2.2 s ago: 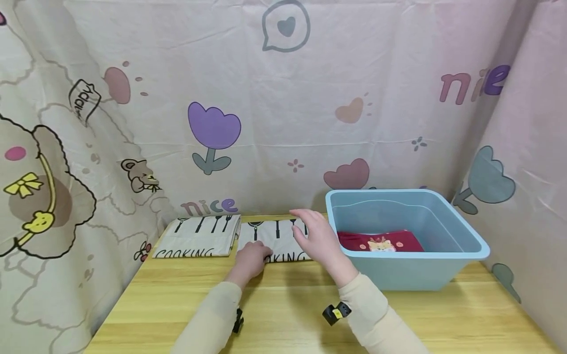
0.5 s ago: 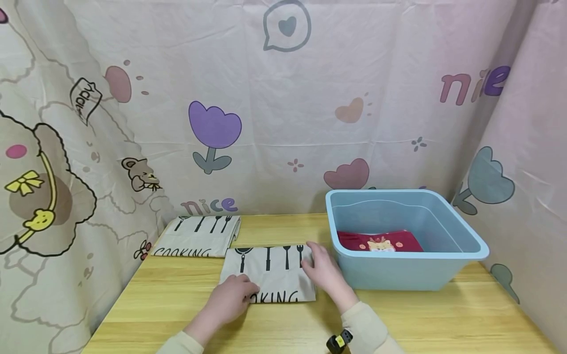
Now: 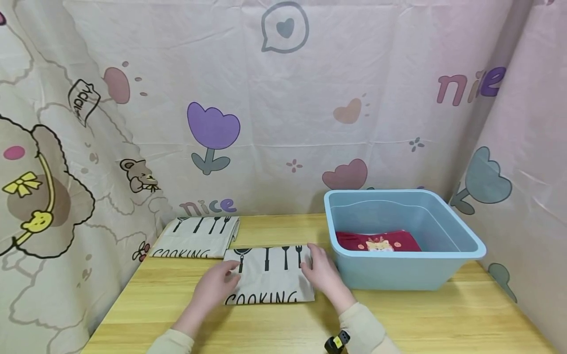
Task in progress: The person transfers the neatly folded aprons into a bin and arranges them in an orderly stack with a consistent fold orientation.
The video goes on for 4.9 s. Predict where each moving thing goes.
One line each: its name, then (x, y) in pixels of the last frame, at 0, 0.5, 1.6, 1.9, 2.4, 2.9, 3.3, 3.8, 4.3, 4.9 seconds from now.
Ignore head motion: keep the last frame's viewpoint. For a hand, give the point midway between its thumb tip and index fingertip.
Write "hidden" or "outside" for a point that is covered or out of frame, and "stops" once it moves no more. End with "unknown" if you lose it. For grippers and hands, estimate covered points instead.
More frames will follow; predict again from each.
white folded apron with utensil print: (266, 274) (265, 275) (266, 275) (266, 274) (267, 275) (262, 270) (256, 265) (248, 257) (243, 247) (254, 230)
left hand: (233, 272) (213, 263) (215, 265) (217, 267) (218, 266) (213, 260) (204, 255) (197, 246) (189, 235) (197, 215)
right hand: (300, 257) (301, 258) (302, 259) (303, 260) (305, 260) (302, 255) (297, 249) (291, 239) (289, 228) (303, 212)

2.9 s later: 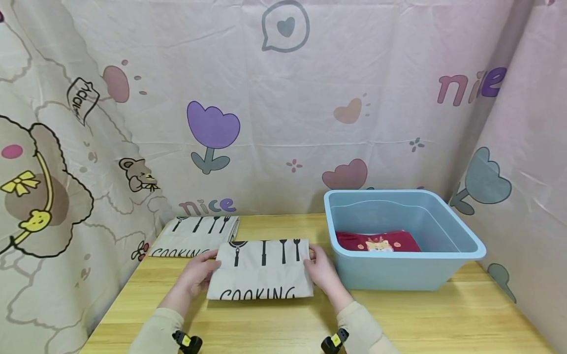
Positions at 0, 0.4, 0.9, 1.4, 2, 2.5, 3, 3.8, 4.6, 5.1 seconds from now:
white folded apron with utensil print: (262, 269) (256, 264) (248, 257) (243, 247) (254, 230) (277, 222) (307, 217) (357, 211) (389, 214) (394, 216)
left hand: (213, 260) (204, 254) (197, 245) (188, 235) (197, 214) (218, 205) (247, 201) (296, 197) (328, 201) (336, 203)
right hand: (302, 255) (297, 249) (291, 239) (289, 228) (303, 212) (328, 203) (357, 198) (403, 194) (433, 196) (438, 199)

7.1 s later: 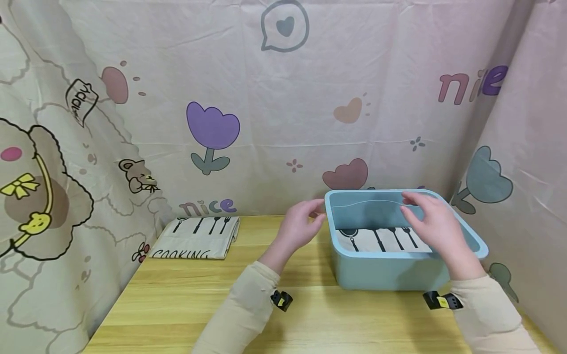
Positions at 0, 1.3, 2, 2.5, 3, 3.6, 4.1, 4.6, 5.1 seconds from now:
white folded apron with utensil print: (197, 238) (197, 238) (197, 238) (197, 238) (196, 237) (197, 239) (209, 245) (225, 254) (243, 261)
left hand: (320, 209) (278, 231) (234, 239) (214, 245) (212, 252) (216, 259) (231, 266) (251, 274) (271, 285)
right hand: (400, 203) (354, 220) (321, 223) (296, 228) (276, 241) (272, 244) (275, 245) (284, 244) (293, 243)

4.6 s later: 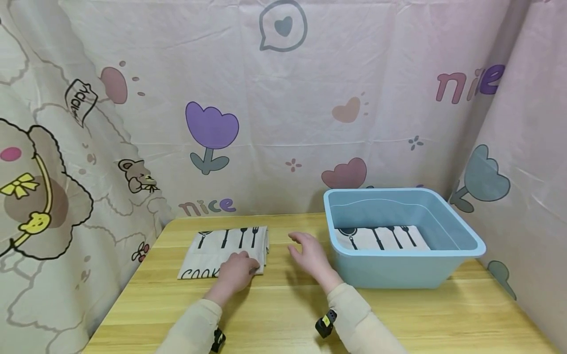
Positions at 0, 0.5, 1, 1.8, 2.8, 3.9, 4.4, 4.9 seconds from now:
white folded apron with utensil print: (224, 253) (242, 260) (252, 266) stops
left hand: (250, 273) (270, 284) (281, 291) (241, 258) (202, 257) (207, 256) (212, 258) (213, 259)
right hand: (284, 243) (292, 242) (294, 247) (291, 249) (291, 252) stops

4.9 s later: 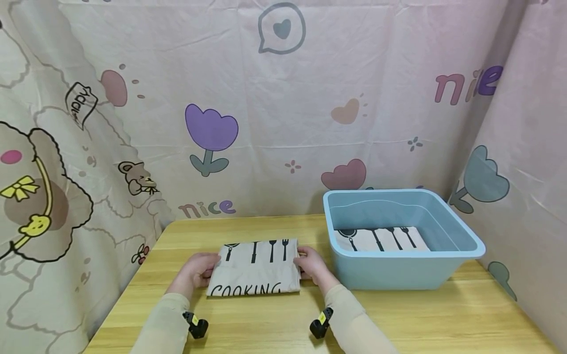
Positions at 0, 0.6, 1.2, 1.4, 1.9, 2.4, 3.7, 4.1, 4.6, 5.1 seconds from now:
white folded apron with utensil print: (255, 267) (255, 267) (252, 263) (248, 258) (241, 246) (241, 234) (323, 207) (349, 202) (373, 205) (389, 214)
left hand: (212, 261) (212, 259) (205, 256) (202, 251) (189, 236) (185, 223) (262, 193) (288, 190) (314, 192) (329, 200)
right hand: (289, 257) (290, 257) (289, 250) (287, 245) (284, 230) (288, 215) (376, 192) (401, 186) (419, 191) (432, 199)

